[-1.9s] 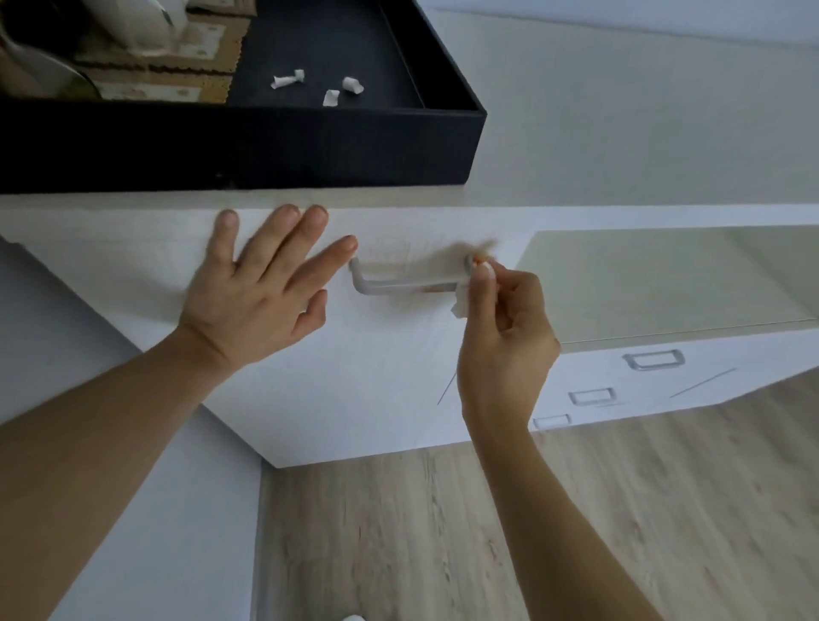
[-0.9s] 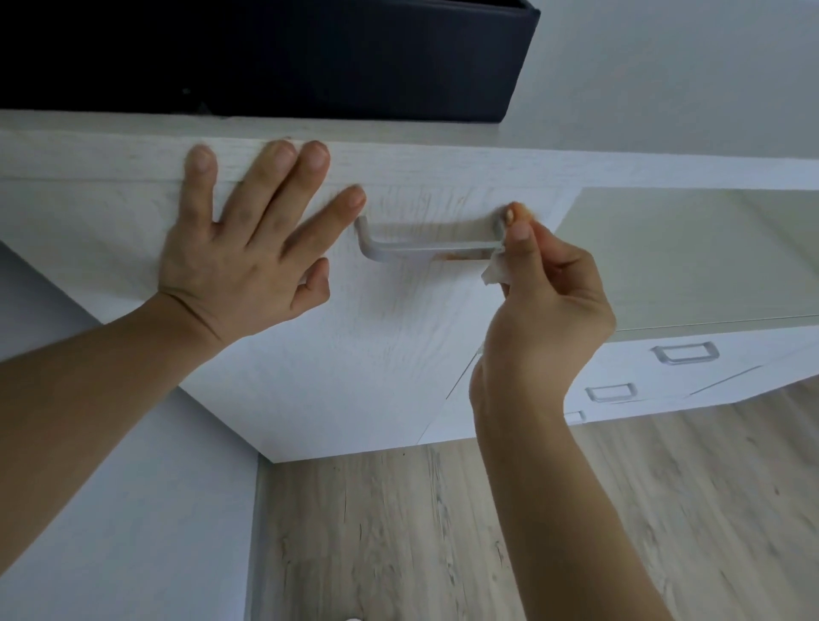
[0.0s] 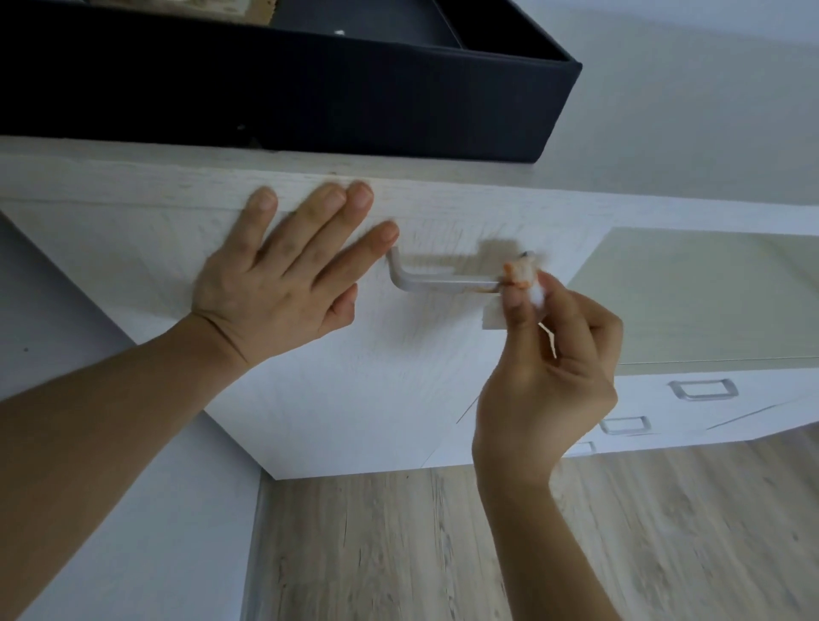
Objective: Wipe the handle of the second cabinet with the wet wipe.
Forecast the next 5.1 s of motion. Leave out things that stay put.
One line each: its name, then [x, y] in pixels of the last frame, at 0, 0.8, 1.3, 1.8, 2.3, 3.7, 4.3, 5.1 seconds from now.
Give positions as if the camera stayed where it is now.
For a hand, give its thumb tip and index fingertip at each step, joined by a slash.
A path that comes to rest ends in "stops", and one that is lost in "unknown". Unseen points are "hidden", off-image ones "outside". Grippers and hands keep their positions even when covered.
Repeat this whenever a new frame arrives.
crumpled white wet wipe: [521, 282] [488, 295] [469, 288] [474, 283] [473, 273] [449, 267] [434, 251] [408, 267]
left hand: [349, 264]/[384, 206] [346, 261]/[380, 199] [347, 262]/[383, 206] [348, 261]/[383, 205] [344, 265]/[376, 207] [319, 265]/[320, 195] stops
right hand: [509, 288]/[528, 269] [487, 298]/[508, 286] [459, 294]/[477, 298] [460, 291]/[476, 297] [462, 274]/[480, 289] [438, 256]/[460, 249] [424, 244]/[434, 248] [393, 249]/[412, 241]

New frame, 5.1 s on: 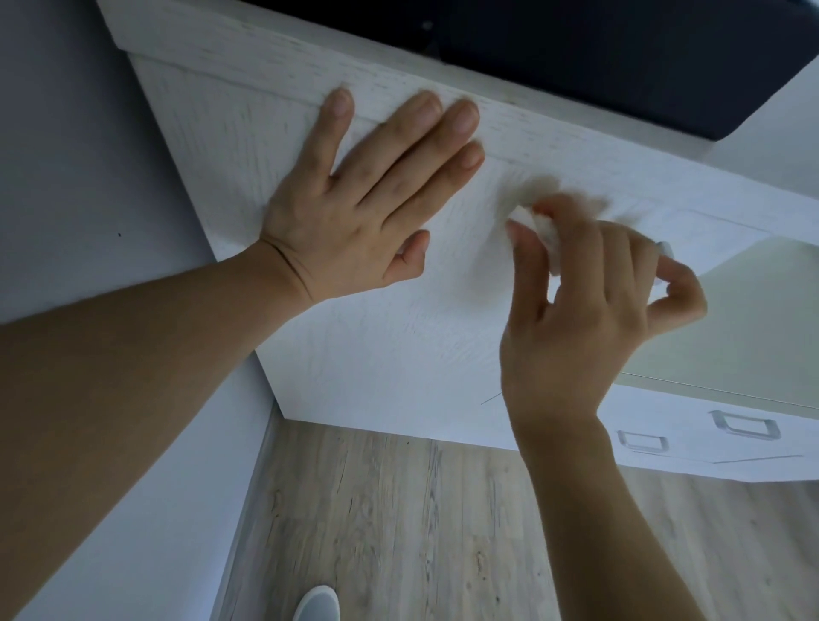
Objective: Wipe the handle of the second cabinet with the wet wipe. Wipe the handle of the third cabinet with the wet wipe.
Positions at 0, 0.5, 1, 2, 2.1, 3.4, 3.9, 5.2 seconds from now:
crumpled white wet wipe: [541, 230] [557, 235] [597, 245] [674, 264] [674, 264] hidden hidden hidden

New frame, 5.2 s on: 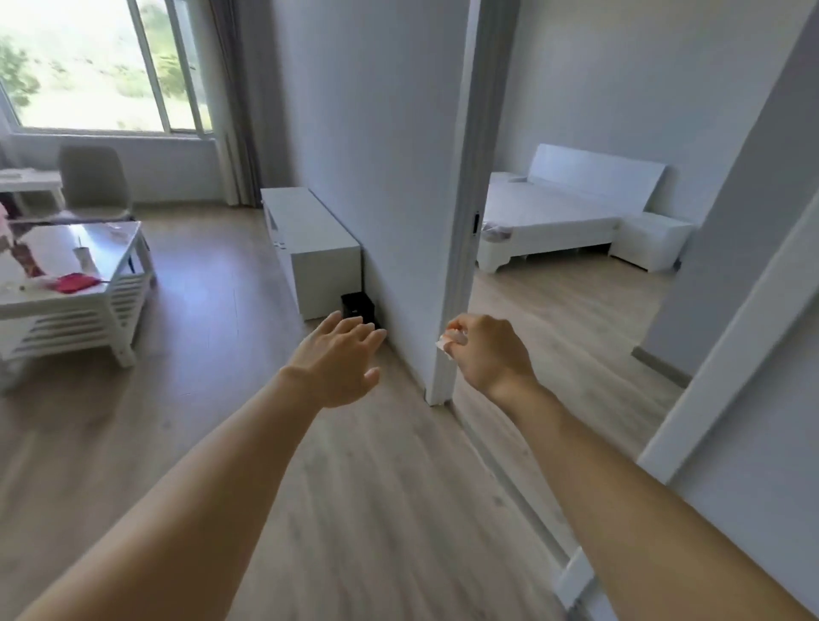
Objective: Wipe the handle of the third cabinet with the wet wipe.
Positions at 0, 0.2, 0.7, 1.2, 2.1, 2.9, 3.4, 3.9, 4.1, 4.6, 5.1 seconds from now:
crumpled white wet wipe: [450, 341] [392, 302] [312, 199] [224, 180] [239, 165] [264, 204] [277, 231] [279, 239] [280, 243] [281, 250] [282, 250]
left hand: [385, 362]/[387, 318] [332, 323]/[334, 291] [270, 227]/[270, 209] [188, 192]/[189, 180] [217, 173]/[222, 168] [250, 205]/[257, 204] [269, 237]/[277, 234] [285, 253]/[284, 243] stops
right hand: [447, 336]/[446, 330] [394, 297]/[393, 293] [309, 196]/[309, 196] [224, 178]/[223, 179] [236, 165]/[238, 167] [263, 203]/[263, 204] [276, 230]/[279, 230] [280, 239]/[280, 236] [279, 242]/[281, 240] [279, 249]/[284, 248] [282, 249]/[283, 248]

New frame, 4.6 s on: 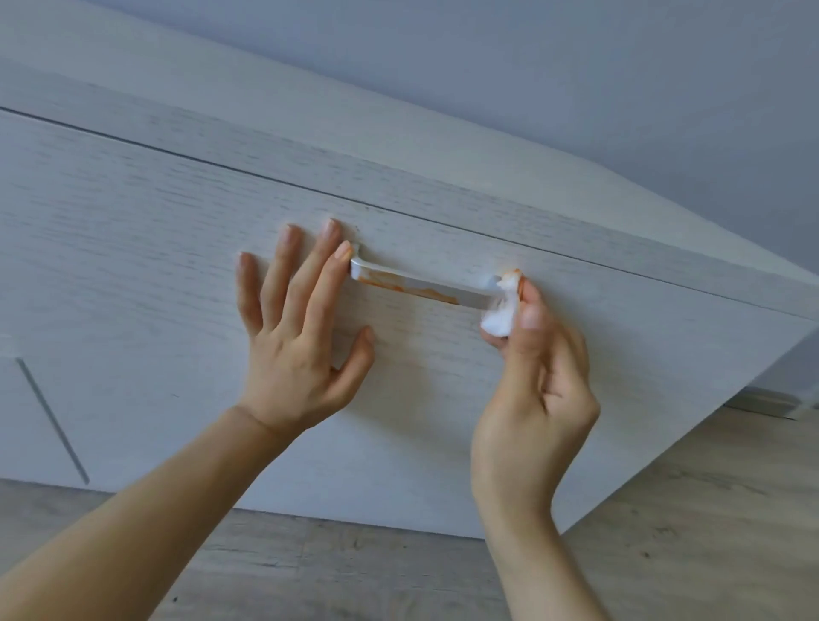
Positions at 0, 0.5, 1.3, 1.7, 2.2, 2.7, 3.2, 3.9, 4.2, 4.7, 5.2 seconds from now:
crumpled white wet wipe: [504, 305] [506, 302] [438, 278] [454, 285] [426, 282] [438, 285] [411, 276] [396, 263] [377, 263] [379, 266] [432, 254]
left hand: [362, 312]/[336, 234] [370, 306]/[334, 234] [372, 307]/[339, 236] [354, 304]/[343, 234] [346, 296]/[345, 226] [316, 279]/[307, 196] [317, 273]/[308, 193] stops
right hand: [530, 305]/[514, 282] [517, 295]/[522, 278] [458, 287]/[464, 271] [461, 293]/[478, 272] [436, 281]/[444, 255] [432, 282]/[447, 257] [402, 275]/[418, 248] [378, 254]/[391, 239] [366, 262]/[381, 247] [362, 255]/[382, 240] [418, 227]/[416, 247]

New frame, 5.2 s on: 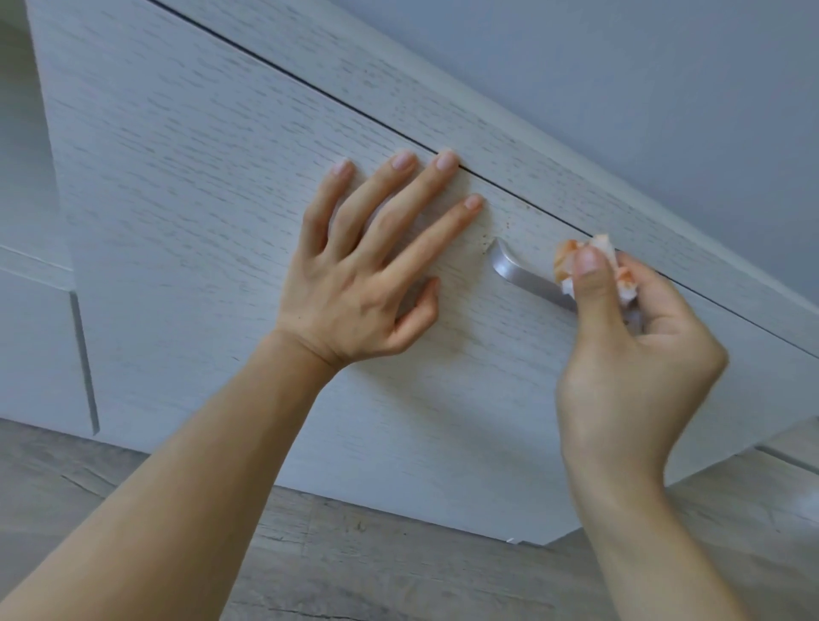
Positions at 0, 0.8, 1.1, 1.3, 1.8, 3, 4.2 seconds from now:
crumpled white wet wipe: [594, 269] [535, 260] [612, 305] [662, 326] [563, 307] outside outside
left hand: [432, 259]/[462, 176] [432, 259]/[462, 176] [427, 261]/[459, 178] [429, 261]/[455, 177] [430, 265]/[454, 179] outside outside
right hand: [595, 240]/[567, 257] [516, 244]/[523, 235] [592, 297]/[602, 287] [656, 315]/[649, 305] [572, 307]/[574, 287] outside outside

